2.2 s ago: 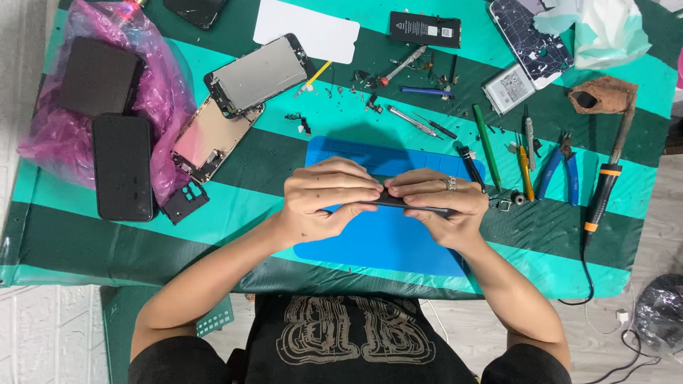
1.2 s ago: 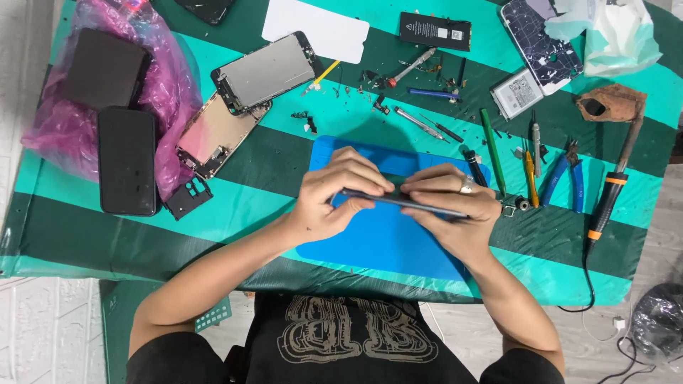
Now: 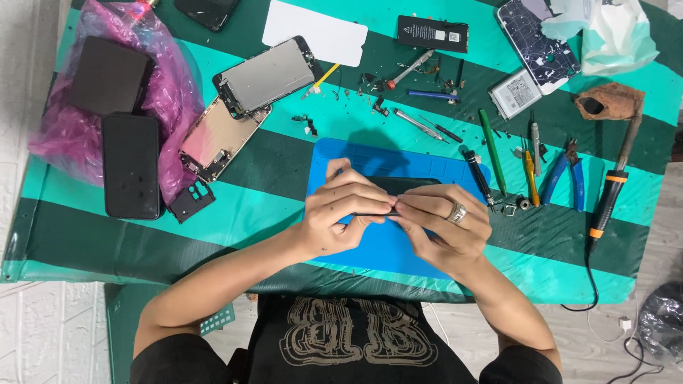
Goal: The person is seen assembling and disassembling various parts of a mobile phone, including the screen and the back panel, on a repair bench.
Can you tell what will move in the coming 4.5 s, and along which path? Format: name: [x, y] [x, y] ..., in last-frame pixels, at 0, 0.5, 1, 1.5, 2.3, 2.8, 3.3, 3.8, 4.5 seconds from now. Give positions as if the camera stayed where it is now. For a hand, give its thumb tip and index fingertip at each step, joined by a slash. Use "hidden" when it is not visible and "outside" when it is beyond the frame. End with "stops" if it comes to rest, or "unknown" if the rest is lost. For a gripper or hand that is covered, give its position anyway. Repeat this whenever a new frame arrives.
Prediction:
black smartphone with grey frame: [395, 196] [400, 190] [394, 190] [385, 192] [381, 194] [377, 198] [398, 204] [394, 194] [398, 193]
left hand: [386, 212]/[395, 211] [391, 210]/[396, 209] [396, 205]/[403, 204] [380, 203]/[404, 204] [382, 216]/[410, 220] [383, 213]/[406, 223] [386, 227]/[385, 210] [389, 217]/[396, 212] [397, 230]/[407, 221]
right hand: [396, 206]/[396, 211] [402, 206]/[401, 203] [400, 212]/[405, 212] [395, 216]/[401, 213] [401, 239]/[405, 228] [394, 240]/[400, 234] [411, 226]/[421, 220] [397, 226]/[407, 216] [394, 231]/[402, 232]

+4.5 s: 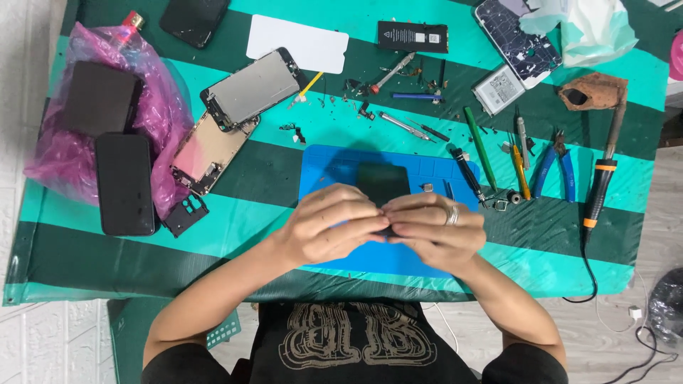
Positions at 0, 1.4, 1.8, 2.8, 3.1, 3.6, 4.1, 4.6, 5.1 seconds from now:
black smartphone with grey frame: [383, 194] [394, 199] [388, 197] [383, 195] [382, 198] [374, 188] [375, 181] [379, 185] [385, 174]
left hand: [383, 231]/[391, 221] [371, 210]/[372, 211] [368, 207]/[368, 208] [347, 205]/[372, 203] [369, 200]/[372, 192] [365, 213]/[355, 144] [363, 209]/[342, 146] [365, 207]/[343, 159] [369, 193]/[349, 156]
right hand: [382, 232]/[390, 232] [407, 210]/[412, 209] [402, 205]/[406, 213] [397, 219]/[400, 212] [396, 215]/[399, 205] [405, 226]/[415, 224] [403, 202]/[424, 199] [418, 207]/[440, 205] [418, 198]/[433, 203]

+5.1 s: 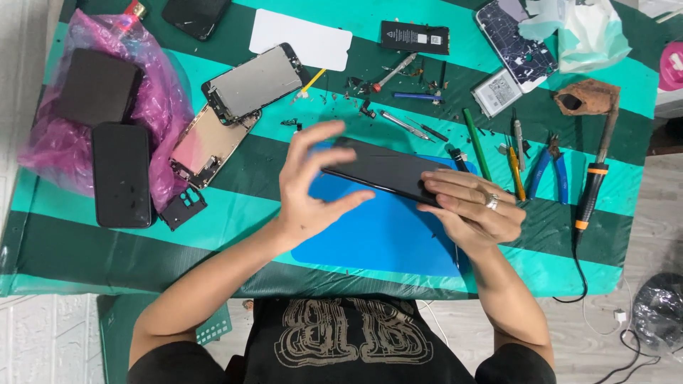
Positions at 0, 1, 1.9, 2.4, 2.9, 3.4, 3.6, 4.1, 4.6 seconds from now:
black smartphone with grey frame: [388, 172] [367, 192] [377, 203] [391, 219] [388, 217] [388, 215] [386, 207] [392, 170] [388, 179]
left hand: [372, 190]/[354, 153] [372, 201]/[392, 203] [376, 219]/[381, 222] [395, 246]/[399, 239] [386, 243]/[392, 241] [394, 236]/[398, 233] [387, 238]/[387, 230] [374, 202]/[376, 188] [364, 180]/[370, 185]
right hand: [420, 196]/[435, 201] [384, 207]/[395, 203] [395, 226]/[400, 223] [390, 241]/[396, 239] [384, 245]/[392, 239] [387, 239]/[399, 234] [375, 237]/[391, 215] [421, 174]/[414, 180] [405, 197]/[410, 191]

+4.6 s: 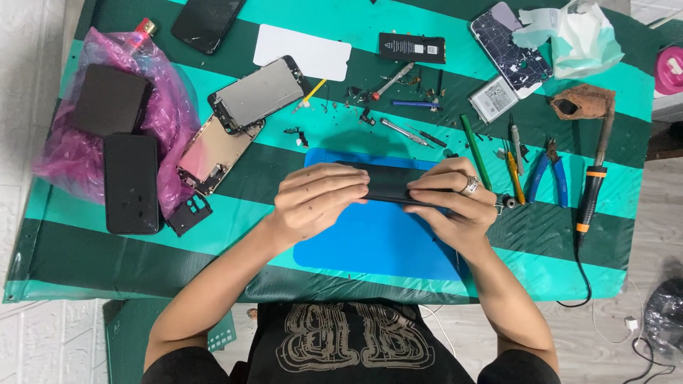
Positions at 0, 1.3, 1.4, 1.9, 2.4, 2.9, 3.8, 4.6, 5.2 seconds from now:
black smartphone with grey frame: [386, 183] [394, 186] [393, 186] [393, 185] [396, 189] [393, 189] [371, 222] stops
left hand: [363, 185]/[369, 189] [350, 175]/[358, 185] [355, 179]/[359, 188] [355, 182]/[359, 192] [335, 186]/[358, 200] [341, 189]/[360, 201] [345, 240]/[344, 227] stops
right hand: [403, 200]/[408, 195] [427, 210]/[434, 209] [426, 212]/[434, 211] [427, 209]/[435, 204] [428, 224]/[449, 215] [425, 226]/[447, 221] [417, 251]/[409, 250] [401, 253]/[407, 242] [398, 244]/[394, 237]

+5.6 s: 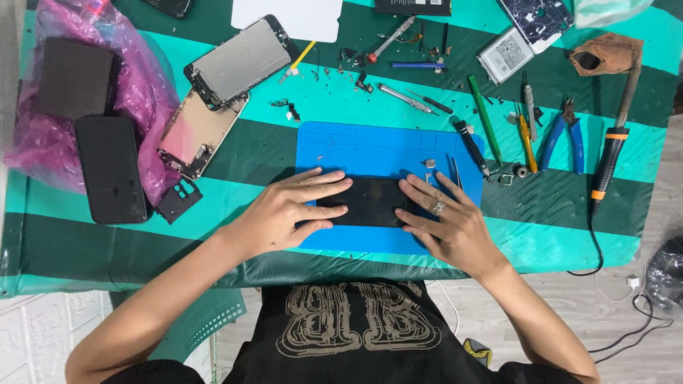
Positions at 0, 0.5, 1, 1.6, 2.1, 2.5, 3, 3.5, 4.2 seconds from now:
black smartphone with grey frame: [367, 202] [368, 203] [387, 172] [392, 130] [371, 202] [372, 199] stops
left hand: [333, 223]/[346, 215] [336, 227]/[361, 183] [359, 215]/[364, 160] [395, 191]/[361, 123] [345, 259]/[357, 155] [343, 254]/[365, 157] [348, 251]/[371, 153] [346, 251]/[373, 158] [349, 245]/[350, 230]
right hand: [403, 223]/[395, 217] [399, 226]/[392, 216] [488, 172]/[465, 141] [418, 149]/[418, 120] [397, 192]/[399, 159] [402, 206]/[399, 182] [387, 239]/[384, 220] [381, 263]/[377, 246] [387, 258]/[382, 251]

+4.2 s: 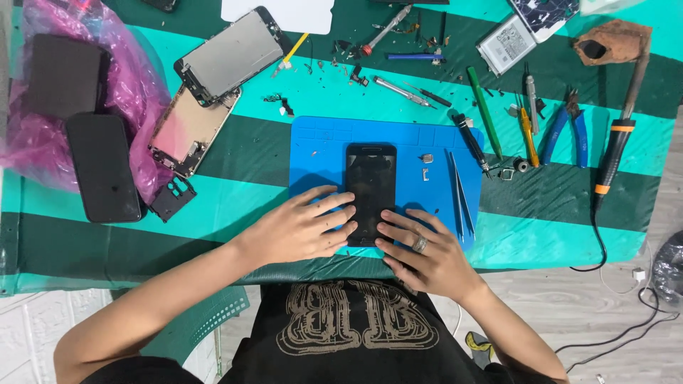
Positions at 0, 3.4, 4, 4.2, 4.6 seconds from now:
black smartphone with grey frame: [370, 194] outside stops
glossy all-black smartphone: hidden outside [367, 127] [367, 131] [373, 141]
left hand: [345, 243]/[346, 227] [190, 3]/outside [375, 175]/[358, 109] [372, 186]/[355, 114] [373, 196]/[355, 117]
right hand: [384, 256]/[378, 249] [411, 260]/[405, 256] [364, 187]/[378, 103] [365, 195]/[379, 110] [367, 201]/[383, 123]

